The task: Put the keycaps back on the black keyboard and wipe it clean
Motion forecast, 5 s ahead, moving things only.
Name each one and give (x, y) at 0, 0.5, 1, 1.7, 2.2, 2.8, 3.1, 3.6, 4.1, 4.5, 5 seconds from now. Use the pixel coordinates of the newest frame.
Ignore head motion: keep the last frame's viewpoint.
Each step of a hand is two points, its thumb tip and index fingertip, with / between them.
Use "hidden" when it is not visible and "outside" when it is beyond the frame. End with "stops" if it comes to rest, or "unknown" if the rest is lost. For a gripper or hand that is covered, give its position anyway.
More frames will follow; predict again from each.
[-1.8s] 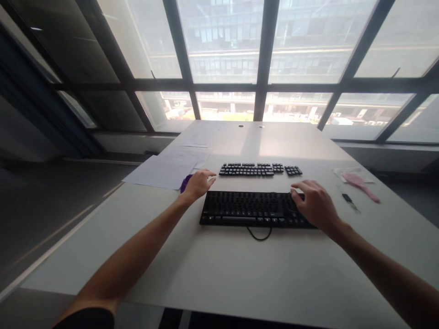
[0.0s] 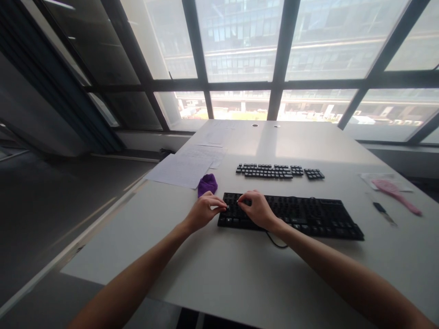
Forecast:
black keycap: (238, 203) (233, 208) (232, 209) (233, 211) (233, 211) (233, 211) (233, 210) (234, 211) (234, 212) hidden hidden
left hand: (227, 209)/(228, 209) (225, 210)/(229, 212) (226, 212)/(229, 212) (226, 212)/(228, 213) (226, 213)/(229, 213) (225, 214)/(227, 214) (226, 210)/(228, 213) (224, 208)/(223, 214) (224, 202)/(228, 202) (243, 178)/(245, 177) (246, 178)/(248, 180)
right hand: (240, 203)/(238, 205) (234, 209)/(232, 211) (232, 209)/(233, 215) (232, 211)/(235, 217) (233, 212)/(237, 218) (233, 212)/(237, 218) (234, 211)/(233, 213) (239, 212)/(232, 214) (248, 199)/(243, 199) (254, 176)/(252, 177) (251, 177)/(251, 180)

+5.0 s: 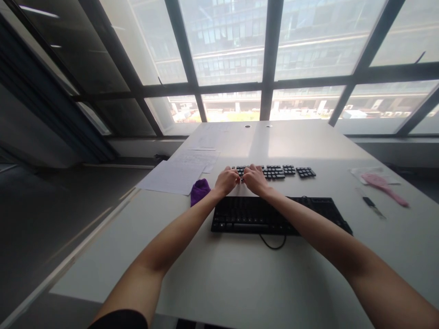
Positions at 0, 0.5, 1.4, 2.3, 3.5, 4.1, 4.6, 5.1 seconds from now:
black keycap: (239, 179) (230, 197) (232, 213) (232, 214) hidden hidden hidden hidden
black keycap: (243, 179) (240, 194) (236, 213) (236, 214) hidden hidden hidden hidden
black keycap: hidden hidden hidden hidden hidden (246, 177) (245, 180) (243, 211)
black keycap: hidden hidden hidden hidden hidden (250, 177) (250, 179) (248, 210)
left hand: (239, 180)/(241, 183) (233, 198)/(232, 197) (232, 214)/(234, 215) (231, 216)/(234, 218) (241, 185)/(243, 182) (247, 179)/(249, 181) (244, 181)/(245, 181) (241, 213)/(245, 213)
right hand: (244, 179)/(244, 183) (243, 194)/(240, 195) (238, 213)/(236, 216) (238, 216)/(238, 219) (257, 178)/(255, 180) (251, 178)/(251, 181) (251, 178)/(250, 181) (250, 211)/(248, 213)

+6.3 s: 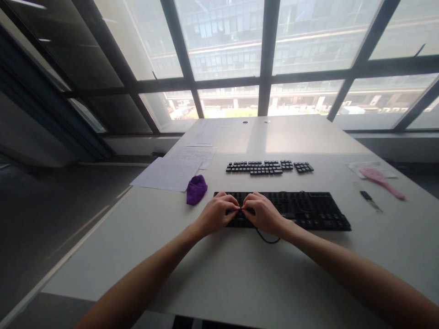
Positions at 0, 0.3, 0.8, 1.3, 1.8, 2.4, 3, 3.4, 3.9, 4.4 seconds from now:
black keycap: hidden hidden hidden hidden (252, 172) (249, 183) (251, 208) stops
black keycap: hidden hidden hidden hidden (256, 172) (257, 181) (256, 207) stops
left hand: (238, 211)/(241, 212) (240, 211)/(241, 214) (239, 211)/(241, 216) (240, 198)/(244, 196) (252, 174)/(254, 174) (249, 183)/(250, 184) (249, 208)/(252, 209) (250, 209)/(253, 211) (251, 212)/(253, 215) (250, 205)/(252, 207)
right hand: (245, 210)/(244, 214) (245, 212)/(246, 216) (245, 212)/(246, 216) (253, 194)/(249, 193) (257, 172)/(257, 175) (258, 180)/(257, 182) (257, 207)/(256, 209) (256, 209)/(255, 212) (256, 212)/(257, 215) (259, 207)/(256, 206)

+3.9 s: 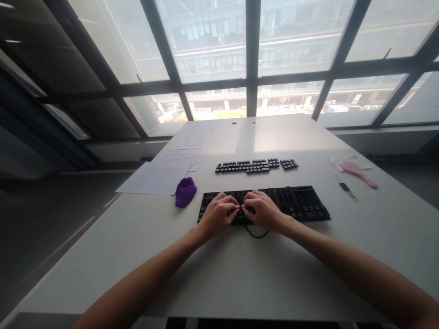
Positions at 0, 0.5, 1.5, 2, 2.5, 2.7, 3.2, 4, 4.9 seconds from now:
black keycap: hidden hidden (247, 171) (248, 202) (249, 205) (250, 206) (250, 207) (250, 208) hidden
black keycap: hidden hidden (251, 170) (253, 199) (254, 204) (253, 206) (253, 207) (254, 207) hidden
left hand: (239, 210)/(241, 213) (238, 204)/(240, 205) (248, 173)/(249, 175) (248, 202)/(249, 203) (249, 206)/(250, 208) (249, 207)/(251, 210) (250, 209)/(251, 211) (251, 210)/(250, 213) (255, 173)/(255, 174)
right hand: (244, 210)/(245, 213) (246, 205)/(244, 205) (252, 172)/(252, 176) (255, 200)/(253, 201) (255, 205)/(254, 207) (255, 205)/(254, 208) (255, 209)/(255, 212) (254, 210)/(255, 213) (260, 170)/(260, 175)

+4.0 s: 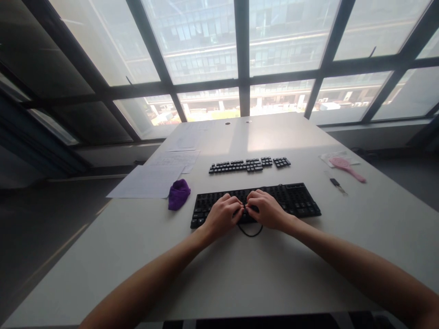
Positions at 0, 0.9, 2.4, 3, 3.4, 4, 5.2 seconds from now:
black keycap: (249, 171) (249, 171) (254, 204) (254, 205) (254, 205) (254, 204) hidden
black keycap: (253, 170) (253, 169) (258, 203) (258, 204) (258, 204) (258, 203) hidden
left hand: (244, 210)/(244, 213) (249, 172)/(249, 174) (253, 205)/(254, 207) (253, 206)/(255, 208) (254, 208)/(256, 210) (254, 207)/(256, 208) (260, 175)/(262, 174)
right hand: (247, 209)/(249, 212) (253, 170)/(254, 174) (259, 204)/(258, 206) (260, 205)/(258, 209) (259, 208)/(260, 211) (259, 206)/(258, 209) (278, 168)/(277, 172)

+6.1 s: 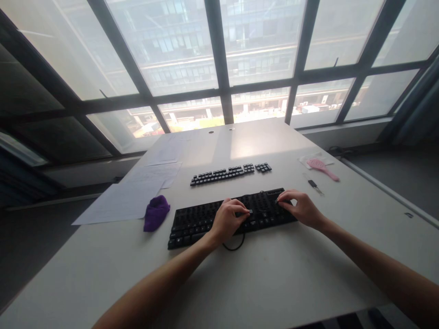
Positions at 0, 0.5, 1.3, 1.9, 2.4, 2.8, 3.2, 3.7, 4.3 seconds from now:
left hand: (251, 213)/(250, 215) (248, 213)/(250, 215) (249, 213)/(251, 214) (250, 219)/(252, 218) (258, 225)/(255, 213) (255, 227)/(252, 209) (256, 230)/(254, 214) (252, 223)/(253, 215) (252, 222)/(253, 213)
right hand: (279, 202)/(278, 203) (278, 206)/(277, 208) (278, 206)/(277, 208) (277, 206)/(277, 209) (279, 205)/(277, 207) (278, 207)/(276, 211) stops

